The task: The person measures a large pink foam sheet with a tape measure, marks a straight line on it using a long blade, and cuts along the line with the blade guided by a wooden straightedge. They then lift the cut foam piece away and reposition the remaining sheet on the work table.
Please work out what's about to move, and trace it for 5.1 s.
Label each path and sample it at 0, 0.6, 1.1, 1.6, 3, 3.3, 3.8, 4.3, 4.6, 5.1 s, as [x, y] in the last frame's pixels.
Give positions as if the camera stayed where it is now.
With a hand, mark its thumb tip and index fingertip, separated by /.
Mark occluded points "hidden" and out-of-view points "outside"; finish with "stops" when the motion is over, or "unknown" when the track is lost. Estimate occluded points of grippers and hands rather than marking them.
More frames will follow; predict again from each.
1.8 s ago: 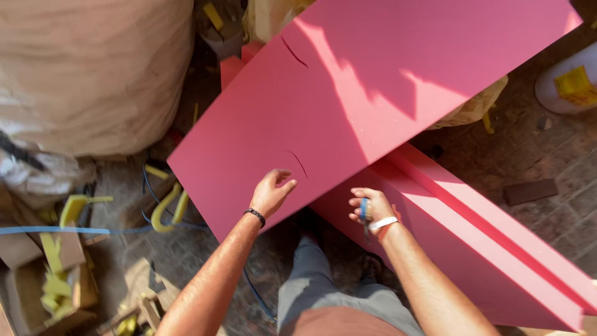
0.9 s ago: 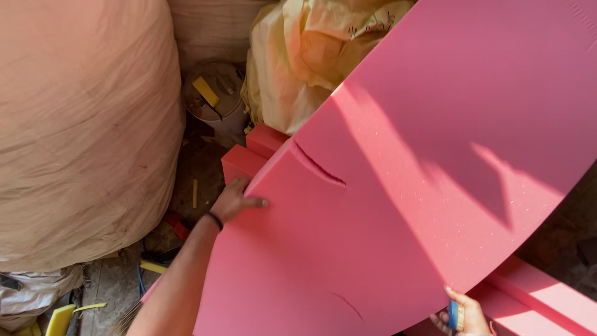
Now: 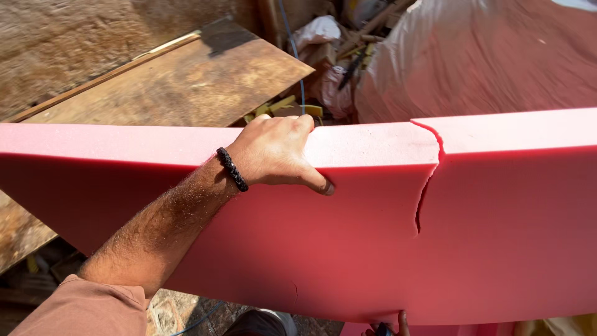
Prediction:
large pink foam sheet: [382, 238] [206, 126] [139, 114] [139, 114] [34, 127] [27, 137] [10, 138] outside outside [15, 96]
blue tape measure: [382, 330] [255, 205] [180, 174] [63, 209] hidden hidden hidden hidden hidden hidden
left hand: [326, 190]/[297, 144] [46, 33]/[25, 13] [136, 248]/[133, 241] [21, 232]/[45, 226] outside outside outside outside outside outside
right hand: [404, 298]/[378, 298] [253, 177]/[243, 187] [163, 160]/[164, 171] [35, 201]/[44, 211] outside outside outside outside outside outside

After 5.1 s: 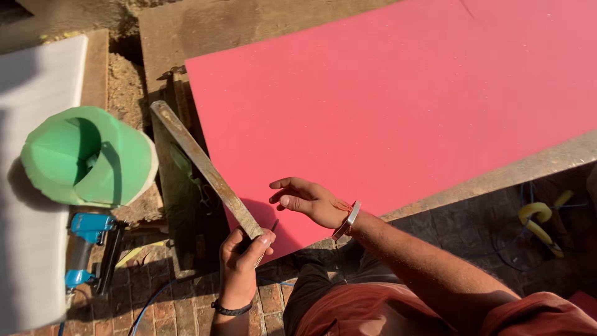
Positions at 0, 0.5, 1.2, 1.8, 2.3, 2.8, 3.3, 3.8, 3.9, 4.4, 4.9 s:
large pink foam sheet: [457, 103] [442, 98] [479, 102] [478, 84] stops
blue tape measure: hidden [429, 217] [423, 216] [399, 173] [336, 28] hidden hidden hidden hidden [461, 150] [386, 192]
long hacksaw blade: [210, 173] outside outside [484, 72] [410, 57] [415, 80] [441, 44] outside outside [497, 192] [496, 133]
long wooden straightedge: outside outside outside outside outside outside outside [477, 62] [470, 69] [456, 131] [388, 125]
left hand: [264, 236]/[265, 234] [421, 180]/[436, 200] [412, 188]/[422, 203] [407, 152]/[403, 157] [338, 26]/[337, 27] [348, 5]/outside outside [397, 68]/[398, 42] [405, 59]/[405, 48] [478, 148]/[451, 134] [394, 185]/[386, 177]
right hand: [283, 199]/[272, 188] [563, 140]/[550, 156] [584, 136]/[580, 145] [493, 106]/[492, 101] [430, 74]/[437, 66] [439, 90]/[445, 78] [452, 68]/[452, 70] outside outside [505, 197]/[491, 196] [500, 172]/[492, 175]

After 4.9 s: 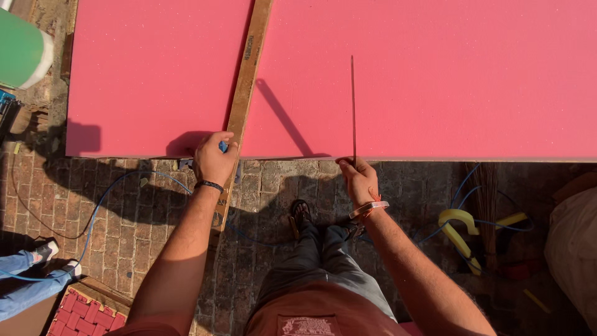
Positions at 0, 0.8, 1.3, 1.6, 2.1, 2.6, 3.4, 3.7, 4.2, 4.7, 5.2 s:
blue tape measure: [224, 147] [418, 145] [358, 111] [346, 124] [370, 118] [396, 125] [391, 125] stops
long hacksaw blade: [354, 117] [466, 85] outside outside outside [497, 157] [483, 160] stops
long wooden straightedge: [245, 79] [270, 57] stops
left hand: [236, 143]/[230, 133] [443, 156]/[430, 134] [374, 116]/[362, 115] [362, 122]/[355, 118] [383, 119]/[377, 116] [400, 125]/[396, 123] stops
right hand: [343, 160]/[337, 161] [432, 148]/[446, 153] outside outside outside [487, 174]/[488, 172] [480, 175]/[490, 149] [482, 172]/[490, 146] [481, 171]/[488, 144] [483, 172]/[486, 147] [479, 173]/[483, 149]

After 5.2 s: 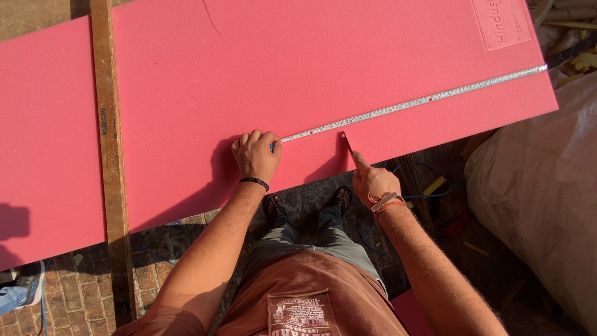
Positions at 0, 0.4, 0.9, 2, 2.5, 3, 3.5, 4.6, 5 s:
blue tape measure: [271, 147] [268, 147] [282, 124] [248, 20] [249, 24] [262, 33] stops
long hacksaw blade: [354, 157] [350, 156] [383, 162] [353, 111] [350, 99] [334, 79] [334, 77] [332, 78] [333, 85]
left hand: [278, 143]/[274, 145] [275, 141]/[272, 144] [291, 122]/[291, 122] [255, 21]/[256, 24] [256, 23]/[256, 26] [268, 27]/[264, 29] stops
right hand: [355, 169]/[353, 146] [353, 170]/[353, 148] [373, 147]/[378, 120] [339, 87]/[341, 67] [337, 79]/[340, 55] [325, 61]/[325, 34] [326, 59]/[325, 35] stops

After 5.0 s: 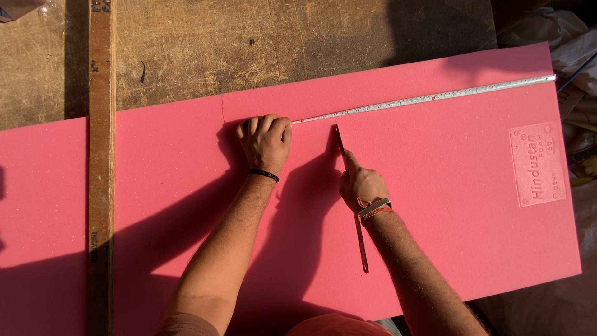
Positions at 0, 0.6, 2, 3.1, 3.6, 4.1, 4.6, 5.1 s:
blue tape measure: [284, 130] [281, 132] [281, 140] [209, 197] [181, 228] [153, 261] stops
long hacksaw blade: [352, 198] [360, 212] [355, 207] [352, 195] [318, 185] [322, 224] [331, 267] [348, 269]
long wooden straightedge: [101, 224] [101, 224] [101, 224] [101, 224] [101, 224] [125, 201] [127, 224] [267, 221]
left hand: [289, 124]/[286, 125] [287, 125]/[284, 125] [285, 135]/[281, 133] [218, 179]/[219, 181] [183, 218]/[156, 205] [134, 244]/[103, 231] [135, 248]/[138, 246] [281, 220]/[279, 213]
right hand: [348, 166]/[346, 141] [350, 182]/[351, 158] [341, 194]/[350, 168] [342, 178]/[340, 157] [312, 214]/[306, 198] [298, 252]/[296, 248] [306, 298]/[300, 292] [330, 305]/[319, 289]

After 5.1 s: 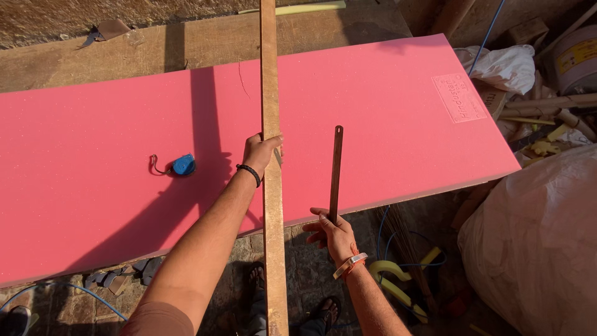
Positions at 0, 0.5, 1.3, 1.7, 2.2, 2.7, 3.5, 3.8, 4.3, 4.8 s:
long hacksaw blade: [336, 182] [340, 166] [343, 195] [331, 187] [351, 195] [350, 194] [349, 196] [350, 195] [351, 153] [358, 152]
long wooden straightedge: [271, 149] [321, 144] [316, 156] [313, 154] [316, 154] [320, 162] [320, 164] [321, 164] [318, 171] [318, 171]
left hand: [282, 137]/[281, 139] [326, 141]/[302, 124] [323, 151]/[307, 120] [321, 150]/[304, 119] [321, 149]/[306, 120] [324, 149]/[307, 120] [324, 149]/[307, 120] [324, 150]/[308, 122] [324, 151]/[309, 121] [322, 156]/[309, 132]
right hand: [324, 215]/[315, 209] [345, 197]/[344, 187] [344, 224]/[346, 212] [340, 225]/[341, 210] [346, 222]/[342, 208] [346, 225]/[343, 210] [346, 226]/[344, 211] [348, 223]/[344, 208] [341, 191]/[352, 192] [343, 188]/[352, 191]

